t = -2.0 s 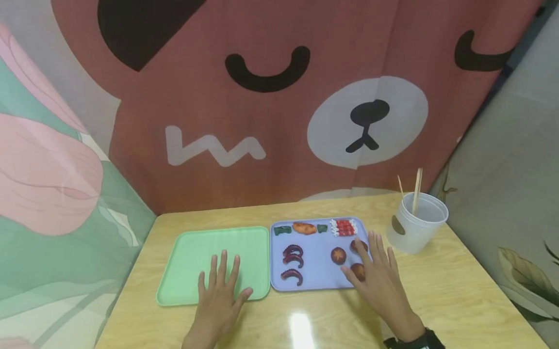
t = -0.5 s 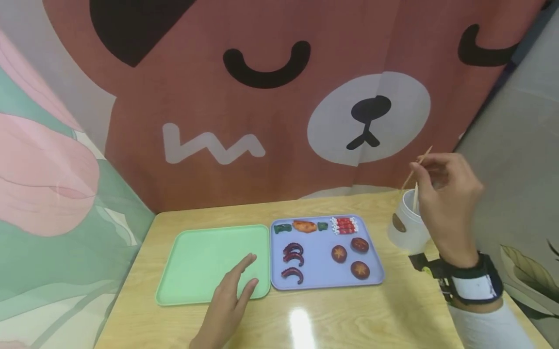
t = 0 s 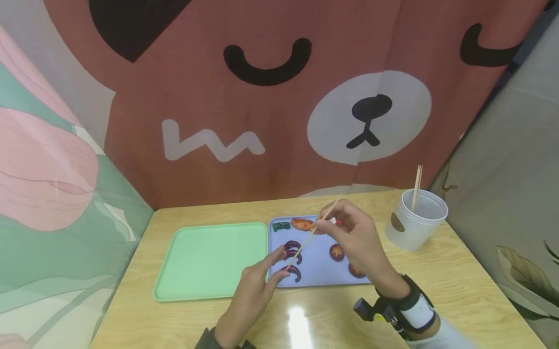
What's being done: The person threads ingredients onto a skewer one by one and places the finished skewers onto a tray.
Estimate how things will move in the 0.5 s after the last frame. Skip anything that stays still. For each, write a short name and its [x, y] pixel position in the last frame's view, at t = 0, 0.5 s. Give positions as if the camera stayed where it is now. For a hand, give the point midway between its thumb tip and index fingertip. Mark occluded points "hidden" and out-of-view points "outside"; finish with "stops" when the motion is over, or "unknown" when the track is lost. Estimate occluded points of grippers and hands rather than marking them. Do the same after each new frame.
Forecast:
wooden skewer: [313, 232] [290, 245]
left hand: [288, 262] [274, 276]
right hand: [324, 223] [302, 233]

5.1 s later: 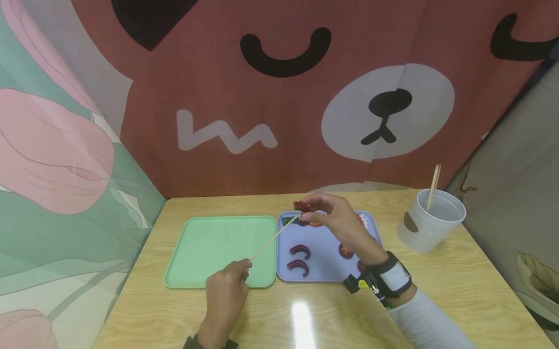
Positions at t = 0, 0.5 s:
right hand: [302, 211] [298, 221]

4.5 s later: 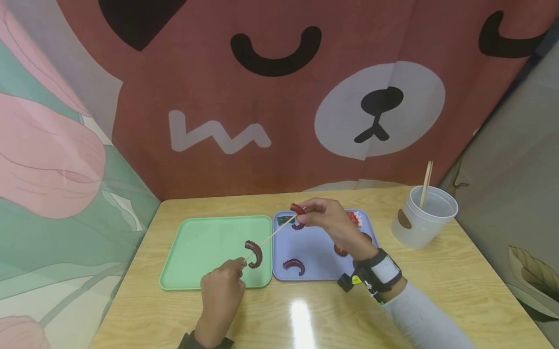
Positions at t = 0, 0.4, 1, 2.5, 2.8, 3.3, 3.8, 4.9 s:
wooden skewer: [273, 234] [272, 233] [275, 234] [286, 235] [275, 235] [255, 236] [259, 236] [269, 240]
curved dark red toy sausage: [256, 250] [254, 249] [257, 248] [267, 247] [256, 248] [237, 252] [239, 253] [251, 254]
curved dark red toy sausage: [299, 211] [295, 214] [288, 223] [274, 242] [264, 243] [245, 247] [247, 248] [259, 248]
curved dark red toy sausage: [295, 263] [295, 263] [295, 263] [295, 263] [295, 263] [289, 260] [297, 226] [295, 218]
left hand: [241, 268] [238, 267] [239, 267] [247, 265] [239, 267] [224, 270] [223, 272] [233, 271]
right hand: [299, 213] [296, 220] [290, 230] [273, 246] [274, 253] [290, 266] [296, 226] [294, 220]

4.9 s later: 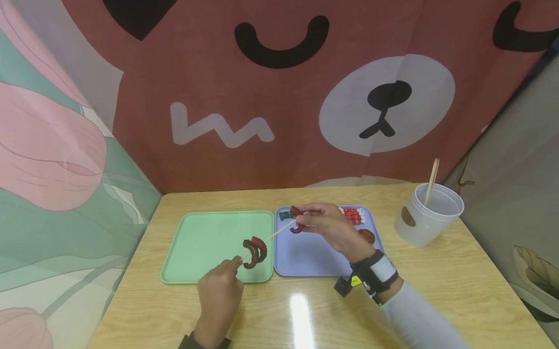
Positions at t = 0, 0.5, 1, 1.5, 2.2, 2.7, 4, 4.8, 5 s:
wooden skewer: [272, 237] [276, 230] [274, 234] [192, 243] [186, 249] [187, 249] [183, 255] stops
wooden skewer: hidden hidden hidden hidden hidden hidden [434, 161] [264, 239] [262, 231]
curved dark red toy sausage: [252, 251] [257, 245] [253, 246] [186, 253] [181, 257] stops
curved dark red toy sausage: [261, 245] [266, 240] [261, 241] [191, 248] [186, 252] stops
curved dark red toy sausage: [298, 215] [285, 220] [277, 230] [197, 234] [191, 239] stops
left hand: [235, 267] [239, 262] [233, 262] [182, 280] [172, 276] [179, 265] [292, 253] [261, 262] [254, 264]
right hand: [296, 217] [285, 223] [283, 227] [328, 220] [355, 231] [440, 173] [428, 161] [338, 242] [341, 250]

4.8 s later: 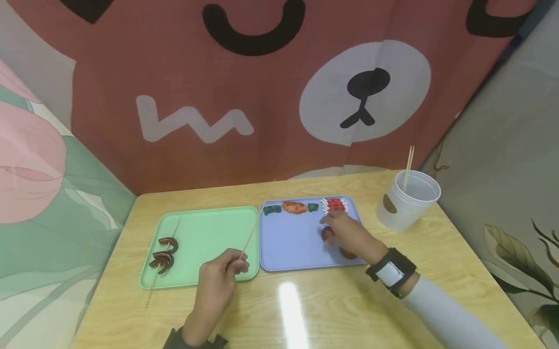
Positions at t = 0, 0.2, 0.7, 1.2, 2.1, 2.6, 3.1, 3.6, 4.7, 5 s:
wooden skewer: [250, 238] [247, 229] [269, 235] [279, 232] [269, 228] [270, 216] [247, 216] [243, 217] [280, 229] [279, 230]
round brown toy mushroom: [328, 234] [327, 234] [316, 199] [307, 195] [270, 230] [263, 239] [241, 240] [236, 240] [268, 250] [265, 251]
round brown toy mushroom: [348, 253] [348, 253] [348, 253] [348, 253] [348, 253] [348, 253] [344, 250] [344, 249] [314, 190] [308, 192]
left hand: [248, 261] [240, 264] [257, 270] [259, 269] [261, 260] [260, 261] [240, 260] [236, 261] [261, 268] [257, 268]
right hand: [324, 234] [328, 241] [315, 200] [305, 194] [269, 229] [264, 237] [342, 244] [348, 254] [314, 186] [308, 187]

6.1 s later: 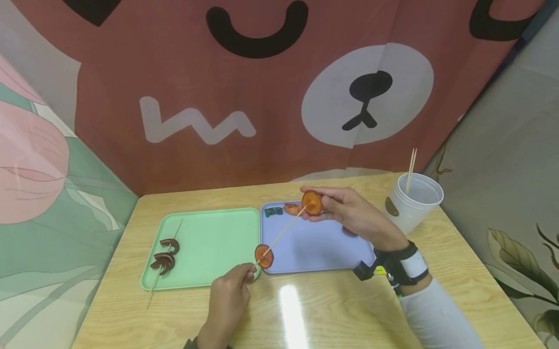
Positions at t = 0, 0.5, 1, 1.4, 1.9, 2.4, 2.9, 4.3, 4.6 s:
wooden skewer: [283, 234] [282, 233] [281, 235] [281, 235] [280, 236] [280, 236] [283, 234] [251, 234] [266, 233]
round brown toy mushroom: [264, 256] [263, 257] [263, 258] [262, 256] [261, 256] [260, 256] [267, 253] [239, 252] [251, 253]
round brown toy mushroom: [312, 203] [311, 204] [310, 205] [311, 205] [310, 204] [309, 205] [298, 217] [251, 235] [263, 237]
round brown toy mushroom: [349, 232] [349, 232] hidden hidden hidden hidden hidden [350, 219] [337, 206]
left hand: [254, 271] [254, 271] [252, 273] [250, 273] [246, 274] [245, 274] [254, 271] [229, 270] [240, 270]
right hand: [311, 195] [312, 195] [311, 197] [310, 199] [311, 198] [310, 198] [296, 214] [346, 223] [337, 206]

